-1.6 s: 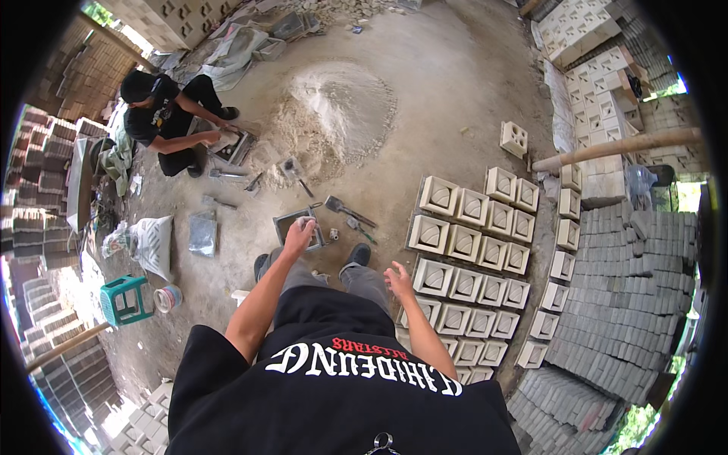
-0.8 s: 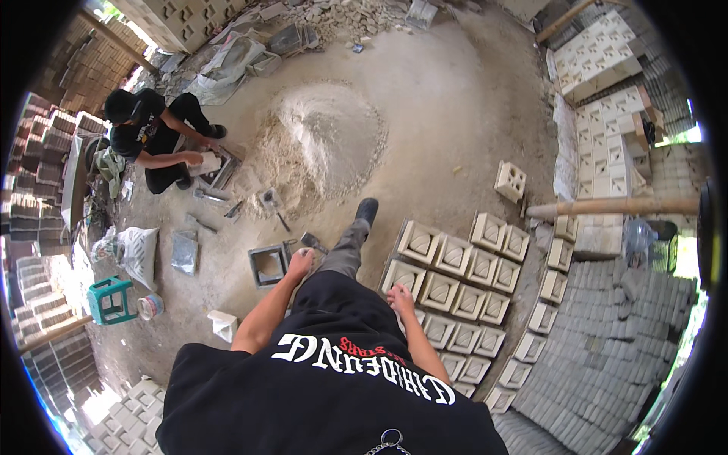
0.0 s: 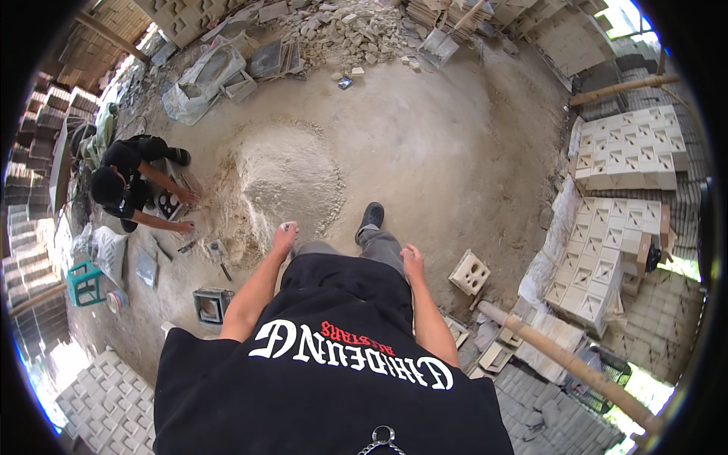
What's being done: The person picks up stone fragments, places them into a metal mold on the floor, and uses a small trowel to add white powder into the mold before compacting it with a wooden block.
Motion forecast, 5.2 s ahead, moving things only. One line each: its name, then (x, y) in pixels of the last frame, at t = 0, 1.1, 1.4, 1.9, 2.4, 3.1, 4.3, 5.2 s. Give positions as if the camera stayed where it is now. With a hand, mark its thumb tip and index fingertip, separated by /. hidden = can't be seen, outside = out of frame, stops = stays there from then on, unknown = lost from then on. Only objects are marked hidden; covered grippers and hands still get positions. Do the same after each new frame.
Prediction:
handful of white stone fragments: hidden hidden hidden hidden hidden (343, 51) (345, 56) (359, 70)
left hand: (296, 222)/(296, 225) (336, 50)/(333, 57) (356, 57)/(353, 65) (358, 59)/(352, 64) (353, 68)/(346, 72) (346, 55)/(338, 51) (347, 55)/(341, 57) (364, 66)/(359, 71)
right hand: (404, 249)/(409, 244) (436, 70)/(437, 73) (410, 57)/(410, 60) (376, 54)/(377, 55) (367, 56)/(375, 55) (372, 63)/(378, 63) (367, 64)/(363, 55) (368, 59)/(372, 64)

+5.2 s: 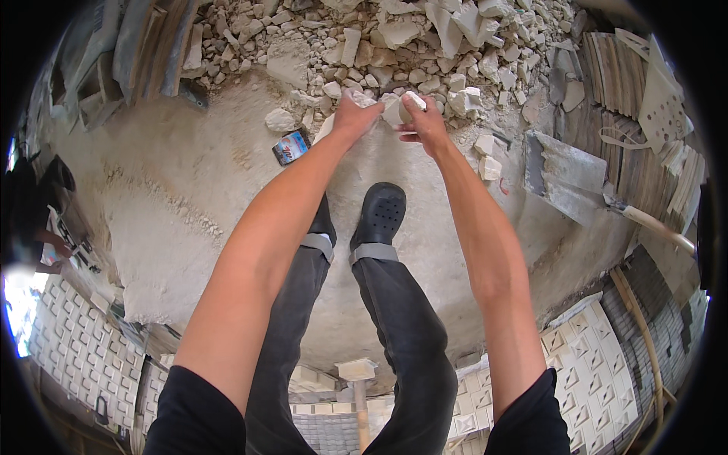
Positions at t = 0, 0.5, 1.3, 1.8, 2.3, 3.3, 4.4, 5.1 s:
handful of white stone fragments: (363, 100) (336, 91) (328, 89) (315, 100) (379, 281) outside (202, 446) (173, 431)
left hand: (382, 102)/(366, 97) (351, 99)/(333, 90) (339, 86)/(334, 84) (324, 98)/(321, 94) (343, 270)/(364, 263) outside (202, 449)/(202, 439) (173, 434)/(172, 429)
right hand: (403, 95)/(412, 98) (414, 87)/(428, 82) (376, 75)/(397, 57) (381, 105)/(406, 84) (394, 301)/(421, 253) outside (206, 454)/(201, 443) (176, 436)/(172, 427)

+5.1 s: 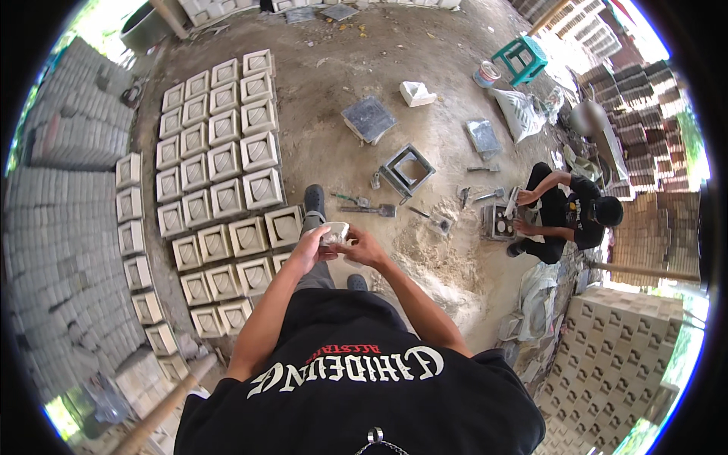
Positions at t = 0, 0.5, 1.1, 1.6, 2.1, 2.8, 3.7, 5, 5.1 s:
handful of white stone fragments: (334, 234) (346, 128) (400, 76) (411, 87) (380, 123) (386, 155) (406, 178) stops
left hand: (329, 224)/(338, 231) (353, 107)/(340, 128) (413, 71)/(401, 75) (426, 82)/(416, 87) (376, 85)/(370, 87) (392, 130)/(391, 129) (410, 179)/(417, 184) stops
right hand: (334, 247)/(338, 230) (331, 133)/(345, 135) (386, 68)/(396, 75) (404, 80)/(411, 92) (383, 116)/(380, 127) (387, 150)/(384, 161) (411, 178)/(406, 185) (404, 176)/(404, 179) (405, 177)/(404, 180)

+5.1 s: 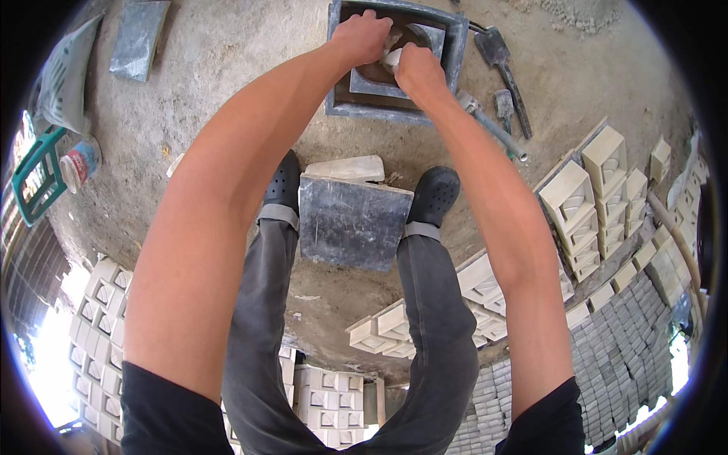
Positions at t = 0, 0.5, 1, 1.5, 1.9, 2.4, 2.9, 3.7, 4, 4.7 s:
dark square board: (353, 223) (353, 223) (355, 222) (398, 245) (475, 181) (486, 228) (496, 203) (484, 203) stops
octagonal concrete block: hidden hidden hidden (345, 212) (362, 213) (361, 212) (359, 216) (379, 226) (373, 237) (369, 281)
left hand: (377, 40)/(384, 27) (339, 103)/(329, 85) (313, 196)/(303, 195) (318, 225)/(322, 225) (351, 205)/(322, 189) (352, 214)/(326, 191) (356, 217)/(329, 194) (378, 232)/(349, 214) (369, 247)/(342, 220) (358, 291)/(344, 265)
right hand: (404, 64)/(407, 60) (388, 122)/(407, 113) (390, 209)/(401, 190) (468, 234)/(455, 228) (535, 217)/(527, 211) (522, 271)/(514, 262) (521, 235)/(516, 235) (382, 231)/(394, 182) (377, 243)/(392, 200) (372, 291)/(383, 265)

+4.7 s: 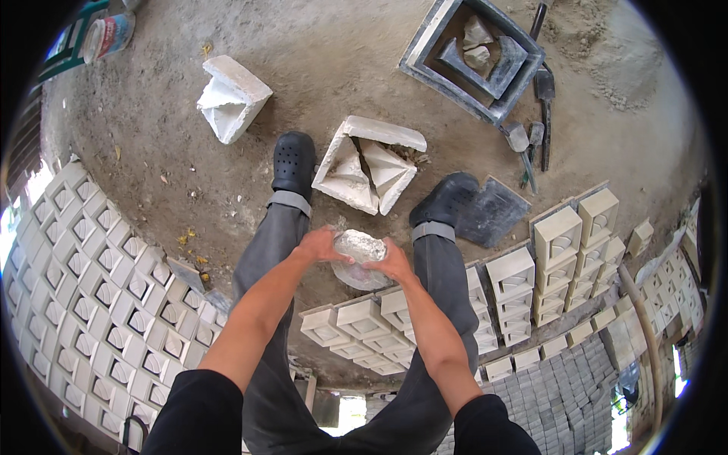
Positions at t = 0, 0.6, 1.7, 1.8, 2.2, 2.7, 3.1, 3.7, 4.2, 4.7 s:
octagonal concrete block: (361, 258) (368, 232) stops
large white patterned block: (233, 98) (233, 98) (233, 98) (233, 98) (233, 98) (233, 98) (233, 98) (238, 93) (259, 108) (387, 132)
notched white block half: (341, 174) (342, 174) (257, 181) (237, 192) (248, 235) (229, 222) (237, 223) stops
triangular white block piece: (388, 175) (388, 175) (358, 178) (321, 166) (214, 196) (211, 187) stops
long narrow white block piece: (387, 132) (387, 132) (387, 132) (387, 132) (387, 132) (391, 129) (263, 166) (246, 180) stops
left hand: (350, 262)/(339, 234) (341, 165)/(328, 155) (254, 194)/(250, 192) (243, 204)/(245, 204) (249, 238)/(255, 237) (235, 179)/(232, 187) (206, 123)/(194, 130) (250, 109)/(260, 107) (273, 128)/(270, 131) (358, 147)/(341, 137)
right hand: (363, 268)/(378, 246) (372, 236)/(389, 216) (374, 197)/(395, 171) (339, 187)/(362, 157) (248, 205)/(254, 179) (421, 151)/(423, 136) (280, 193)/(287, 179) (379, 193)/(386, 189) (397, 223)/(401, 221) (366, 240)/(368, 238)

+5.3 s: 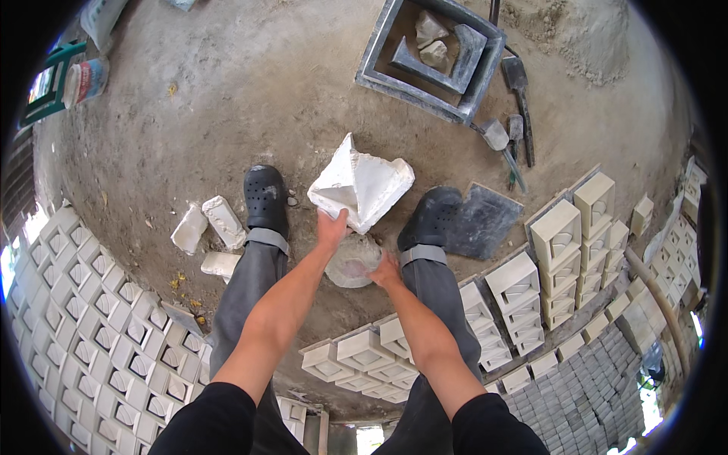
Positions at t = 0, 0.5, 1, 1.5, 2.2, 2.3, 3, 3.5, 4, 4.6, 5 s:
dark square board: (483, 223) (483, 223) (483, 223) (483, 223) (483, 223) (483, 223) (483, 223) (477, 222) (479, 225) (527, 248) (389, 230)
octagonal concrete block: (354, 262) (350, 262) (351, 262) (344, 276) (363, 216) (361, 212) (361, 207) (344, 205) stops
large white patterned block: (358, 184) (370, 165) stops
left hand: (347, 210)/(335, 199) (341, 249)/(313, 235) (347, 268)/(323, 239) (338, 280)/(318, 252) (364, 201)/(339, 172) (364, 197)/(339, 167) (376, 215)/(365, 152) (374, 237)/(384, 172) (378, 230)/(382, 169) (306, 211)/(304, 221) (301, 183)/(303, 178)
right hand: (363, 273)/(388, 246) (357, 272)/(384, 247) (359, 267)/(382, 252) (354, 280)/(372, 261) (386, 208)/(403, 206) (386, 204)/(403, 202) (392, 199)/(407, 196) (481, 220)/(494, 196) (485, 217)/(492, 194) (555, 270)/(561, 258) (437, 242)/(436, 229)

